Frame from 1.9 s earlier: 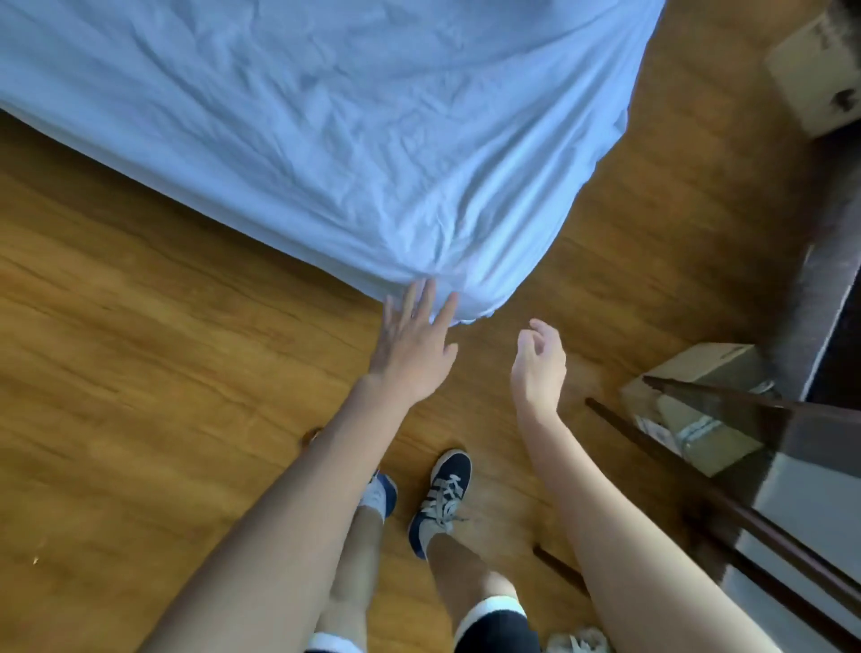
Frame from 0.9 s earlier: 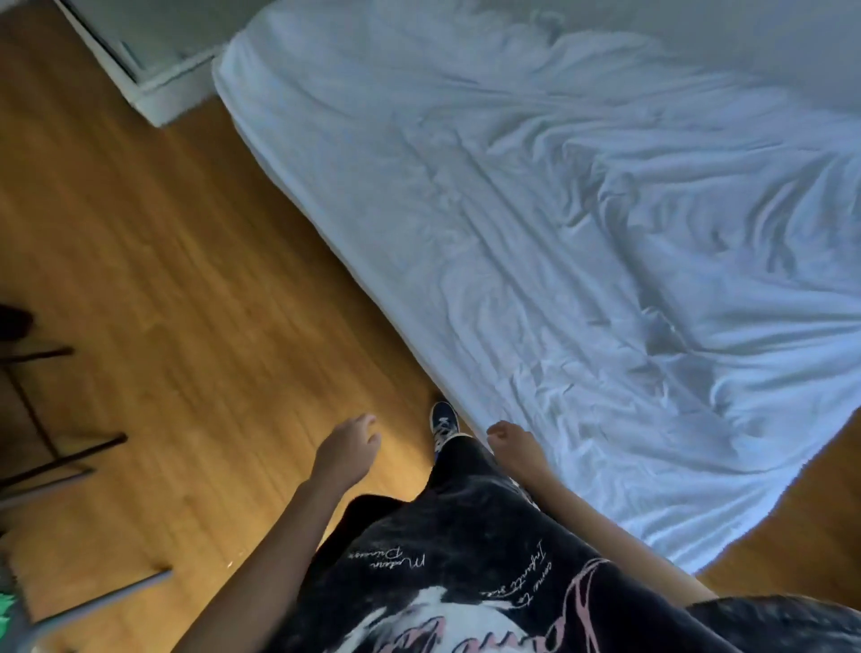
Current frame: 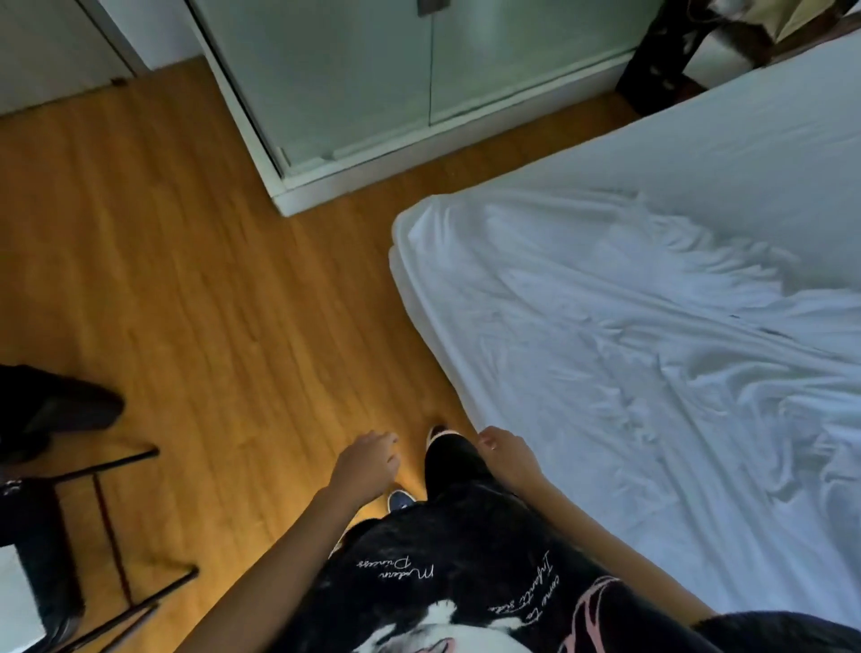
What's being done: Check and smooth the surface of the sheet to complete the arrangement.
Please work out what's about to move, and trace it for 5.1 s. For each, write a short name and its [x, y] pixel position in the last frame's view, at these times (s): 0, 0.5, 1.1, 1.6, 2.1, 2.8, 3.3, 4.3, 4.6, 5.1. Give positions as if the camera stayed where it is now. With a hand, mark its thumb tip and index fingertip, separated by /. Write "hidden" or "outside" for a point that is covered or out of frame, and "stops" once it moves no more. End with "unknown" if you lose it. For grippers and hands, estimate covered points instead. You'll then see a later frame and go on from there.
white fitted bed sheet: [659, 377] [659, 377] [659, 377] [659, 377] [659, 377] [674, 272] [664, 257] [663, 239] [670, 222] [684, 204]
left hand: [396, 446]/[396, 433] [329, 220]/[330, 220] [382, 66]/[390, 75] [512, 73]/[518, 87] [620, 121]/[621, 139] [630, 231]/[653, 261] [651, 183]/[666, 183] [654, 216]/[664, 232] [693, 171]/[698, 164] [673, 176]/[684, 188]
right hand: [484, 440]/[475, 444] [411, 215]/[407, 223] [419, 116]/[417, 125] [496, 145]/[495, 155] [606, 174]/[611, 193] [607, 245]/[604, 227] [617, 239]/[596, 238] [609, 221]/[611, 207] [593, 213]/[586, 215] [676, 185]/[682, 192]

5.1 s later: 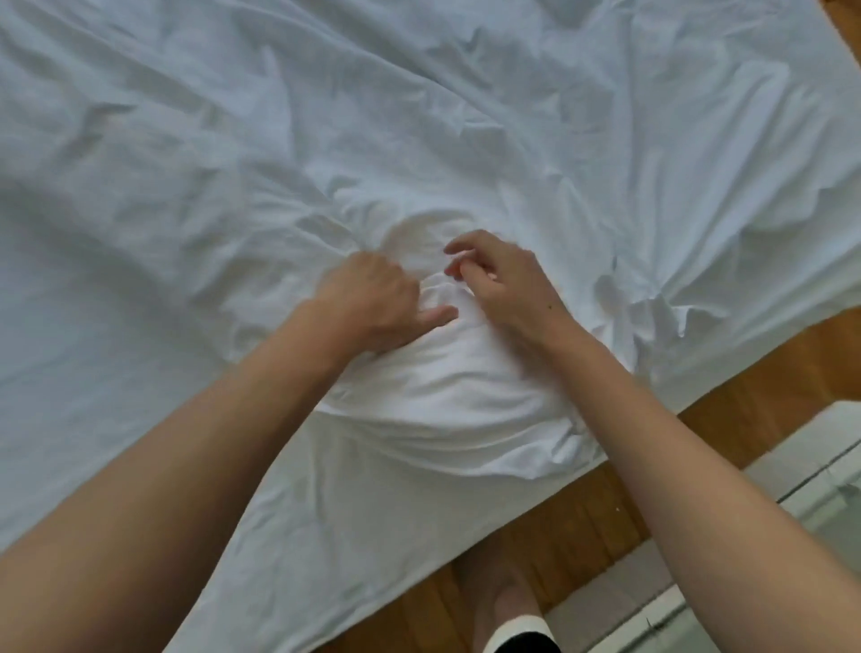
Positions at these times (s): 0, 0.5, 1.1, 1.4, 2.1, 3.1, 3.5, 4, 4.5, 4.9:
white fitted bed sheet: [457, 202] [356, 250] [299, 301] [276, 298] [249, 356] [215, 410] [199, 422] [196, 424] [161, 431] [168, 440]
left hand: [462, 303]/[399, 304] [177, 525]/[151, 552] [38, 621]/outside [21, 543]/[41, 550] outside outside outside outside outside outside
right hand: [465, 266]/[443, 255] [423, 383]/[449, 339] [414, 431]/[429, 384] [303, 418]/[325, 387] [245, 514]/[267, 468] [55, 599]/[56, 555] [83, 624]/[65, 581] outside/[87, 630] outside outside

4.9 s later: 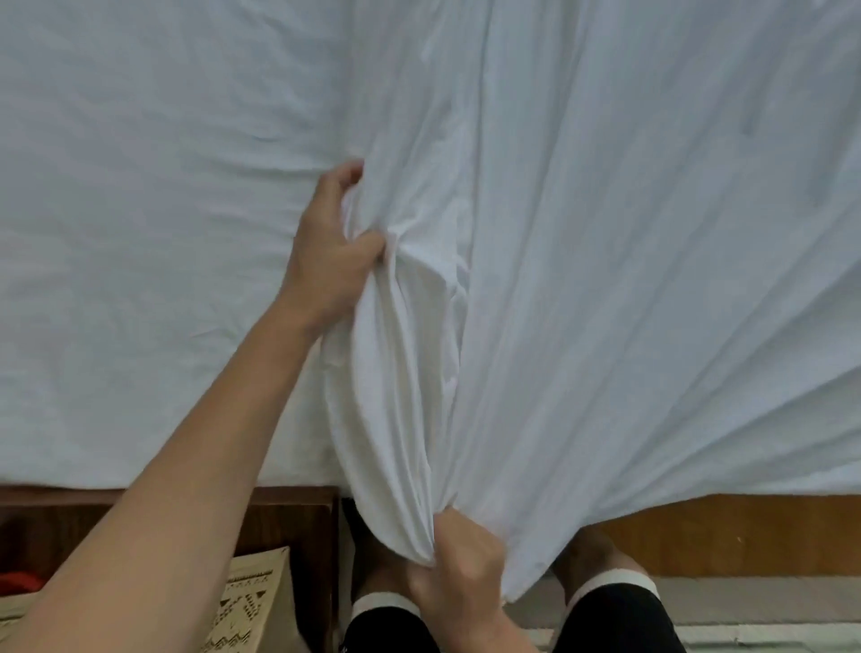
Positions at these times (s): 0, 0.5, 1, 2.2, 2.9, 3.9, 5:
white fitted bed sheet: [579, 256] [578, 253] [559, 231] [446, 225] [469, 242] [503, 300] [439, 352]
left hand: [379, 233]/[367, 167] [393, 283]/[320, 241] [227, 241]/[247, 260] [208, 342]/[204, 322] [353, 377]/[296, 380] [360, 397]/[358, 412] [193, 413]/[225, 465]
right hand: [420, 527]/[425, 542] [310, 565]/[313, 544] [474, 265]/[491, 284] [301, 347]/[325, 298] [364, 416]/[381, 377] [412, 389]/[409, 402] [287, 416]/[324, 431]

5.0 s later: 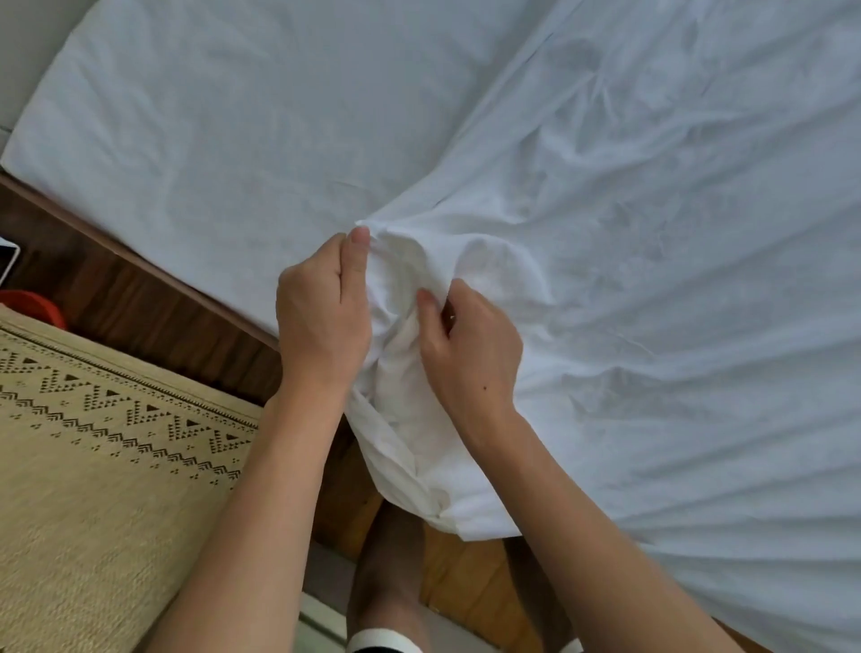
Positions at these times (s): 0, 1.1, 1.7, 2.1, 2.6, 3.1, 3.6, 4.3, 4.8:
white fitted bed sheet: [632, 296] [653, 274] [619, 272] [594, 275] [619, 271] [622, 253] [678, 205] [628, 224] [681, 255]
left hand: [358, 222]/[358, 289] [438, 307]/[410, 277] [388, 344]/[343, 353] [327, 315]/[309, 319] [371, 465]/[358, 470] [332, 245]/[325, 269] [418, 266]/[411, 290] [357, 222]/[332, 170] [494, 136]/[439, 142]
right hand: [418, 286]/[438, 324] [466, 310]/[490, 334] [475, 319]/[494, 357] [498, 334]/[518, 370] [433, 325]/[447, 341] [473, 233]/[480, 202] [446, 162]/[471, 171] [389, 155]/[403, 135] [447, 396]/[450, 398]

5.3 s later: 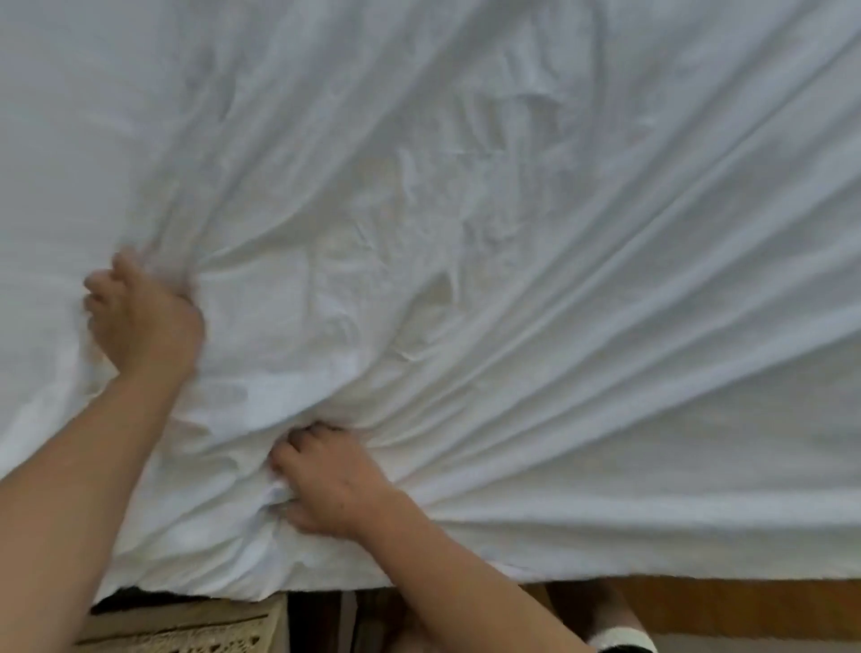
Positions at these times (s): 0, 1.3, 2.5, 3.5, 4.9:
white fitted bed sheet: [471, 296] [215, 234] outside stops
left hand: [171, 291]/[127, 260] [17, 220]/outside [235, 375]/[192, 335] outside outside
right hand: [283, 507]/[291, 460] outside/[55, 81] [267, 423]/[269, 374] outside outside

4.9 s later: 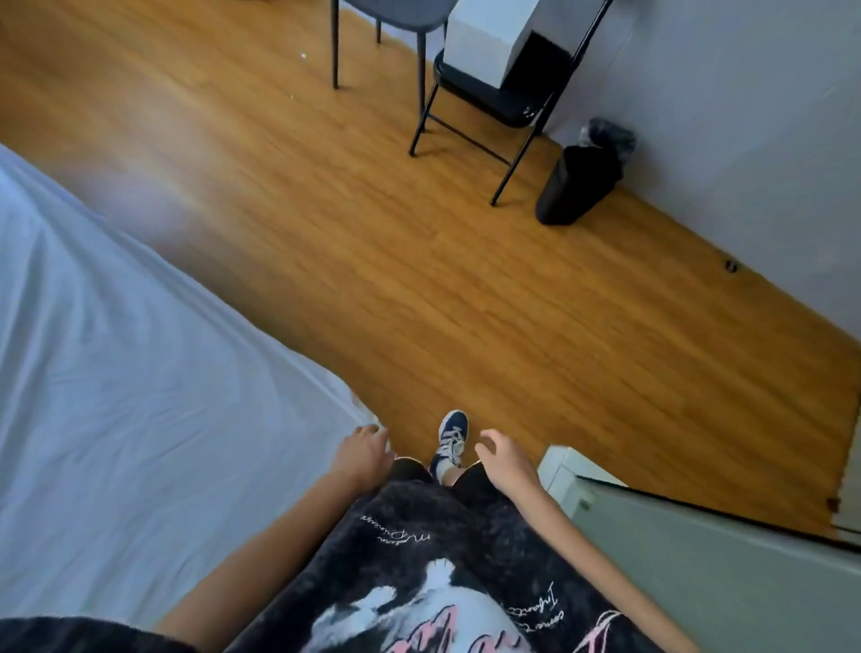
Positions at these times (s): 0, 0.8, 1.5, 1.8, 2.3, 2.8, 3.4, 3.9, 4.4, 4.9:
white fitted bed sheet: [128, 411] [128, 411] [128, 411] [128, 411] [128, 411] [128, 411] [128, 411] [128, 411] [128, 411] outside
left hand: [389, 446]/[387, 431] [265, 155]/[262, 160] outside outside outside outside outside outside outside outside
right hand: [478, 441]/[478, 433] [331, 127]/[337, 138] outside outside outside outside outside outside outside outside

